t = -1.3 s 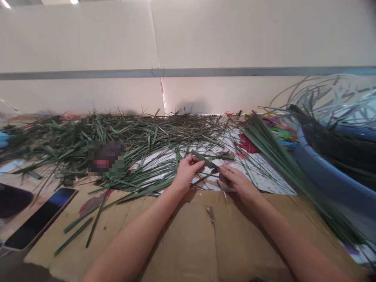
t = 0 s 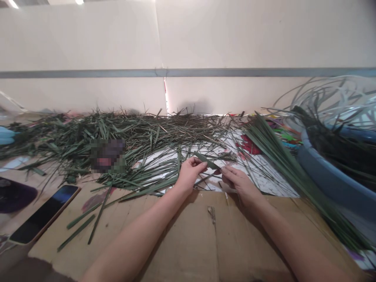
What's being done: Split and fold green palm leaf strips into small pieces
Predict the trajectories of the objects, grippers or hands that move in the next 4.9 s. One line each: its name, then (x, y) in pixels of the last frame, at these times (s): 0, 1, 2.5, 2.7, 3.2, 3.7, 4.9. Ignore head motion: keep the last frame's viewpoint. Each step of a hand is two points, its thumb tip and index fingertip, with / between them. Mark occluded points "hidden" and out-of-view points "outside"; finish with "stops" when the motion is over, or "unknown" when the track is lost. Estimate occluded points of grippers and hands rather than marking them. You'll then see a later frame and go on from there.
short green palm leaf piece: (206, 161) (209, 163) (213, 166) (212, 166) (214, 168) stops
right hand: (221, 167)/(216, 174) (220, 168)/(224, 177) (221, 168)/(218, 174) (220, 168)/(217, 173) (220, 169)/(217, 173) (220, 168)/(218, 174) (225, 163)/(221, 164)

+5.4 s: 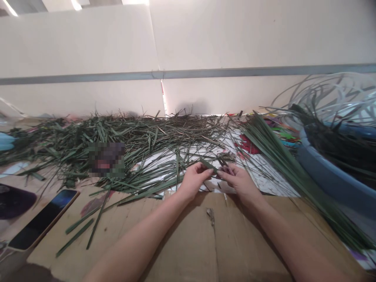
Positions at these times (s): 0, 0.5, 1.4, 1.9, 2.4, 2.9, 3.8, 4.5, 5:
short green palm leaf piece: (210, 167) (203, 161) (205, 162) (205, 162) (206, 163) (208, 166) (210, 167) (211, 168) (212, 170)
small scissors: (227, 171) (224, 175) (224, 177) (223, 178) (224, 179) stops
left hand: (215, 168)/(211, 169) (206, 162)/(202, 164) (207, 163)/(203, 166) (208, 163)/(203, 167) (209, 165)/(206, 167) (212, 167)/(209, 169) stops
right hand: (217, 170)/(219, 171) (222, 165)/(218, 174) (221, 167)/(220, 177) (220, 167)/(217, 176) (219, 168)/(219, 178) (219, 168)/(224, 180) (218, 168)/(224, 180) (218, 168)/(223, 180) (218, 169)/(220, 179)

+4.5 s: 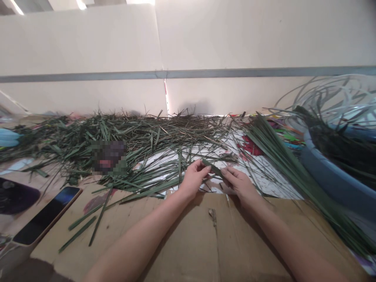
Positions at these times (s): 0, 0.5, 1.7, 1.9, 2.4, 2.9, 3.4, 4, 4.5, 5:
small scissors: (225, 181) (226, 182) (225, 182) (225, 182) (225, 182) (225, 183) (236, 166) (231, 171) (227, 174) (228, 174)
left hand: (214, 167)/(210, 168) (216, 168)/(211, 170) (217, 167)/(209, 170) (217, 168)/(210, 171) (215, 165)/(209, 169) (220, 171)/(214, 174) (206, 160)/(201, 163) (218, 169)/(215, 170) (210, 163)/(205, 166) (211, 164)/(206, 167)
right hand: (221, 169)/(225, 180) (221, 169)/(223, 179) (220, 169)/(221, 178) (220, 169)/(221, 178) (221, 169)/(220, 178) (220, 169)/(220, 178) (227, 165)/(226, 159) (222, 170)/(223, 172) (217, 173)/(219, 176) (221, 169)/(221, 171)

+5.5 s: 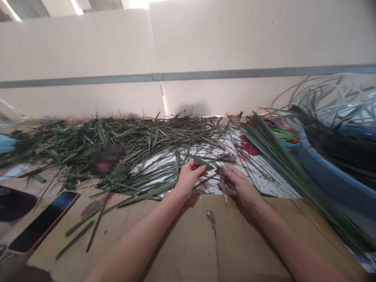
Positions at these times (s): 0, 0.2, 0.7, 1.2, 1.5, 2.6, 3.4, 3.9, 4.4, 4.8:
short green palm leaf piece: (202, 163) (202, 162) (204, 163) (205, 164) (205, 164) (206, 167) (208, 168) (209, 169) stops

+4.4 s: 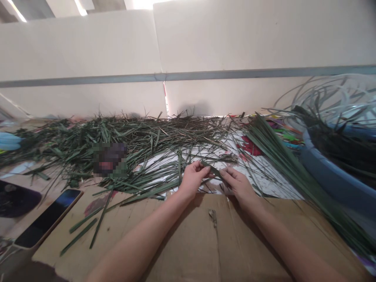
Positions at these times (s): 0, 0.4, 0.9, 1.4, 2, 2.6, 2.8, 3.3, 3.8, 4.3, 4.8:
short green palm leaf piece: (213, 170) (214, 170) (214, 172) (213, 171) (209, 167) (212, 167) (212, 167) (213, 169) (214, 169) (213, 168) (209, 159)
small scissors: (225, 183) (225, 184) (225, 184) (232, 177) (229, 176) hidden hidden hidden hidden hidden hidden
left hand: (215, 167)/(209, 170) (215, 167)/(209, 171) (216, 168)/(210, 172) (210, 164)/(207, 165) (208, 161)/(202, 162) (210, 163)/(208, 161) (210, 162)/(207, 162) (215, 167)/(212, 164) (216, 168)/(212, 165) (214, 168)/(208, 168) (185, 148)/(183, 152)
right hand: (220, 170)/(221, 179) (220, 169)/(222, 179) (220, 170)/(220, 178) (228, 163)/(227, 171) (218, 173)/(217, 171) (219, 174)/(217, 170) (220, 173)/(219, 171) (217, 175)/(216, 175) (216, 175)/(215, 171) (217, 174)/(217, 169) (212, 166)/(211, 158)

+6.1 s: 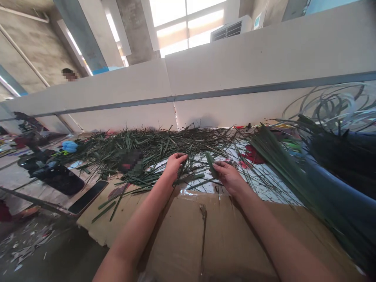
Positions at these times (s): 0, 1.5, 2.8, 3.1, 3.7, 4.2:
small scissors: hidden (230, 173) (220, 174) (219, 176) stops
thin green leaf stem: (180, 174) (212, 188) (213, 188) (213, 190) stops
left hand: (189, 156)/(187, 157) (207, 169)/(205, 170) (207, 170)/(204, 168) (209, 172)/(205, 170) (209, 173)/(206, 171) (210, 175)/(207, 172)
right hand: (212, 164)/(214, 165) (223, 163)/(223, 161) (213, 164)/(214, 166) (213, 162)/(215, 169) stops

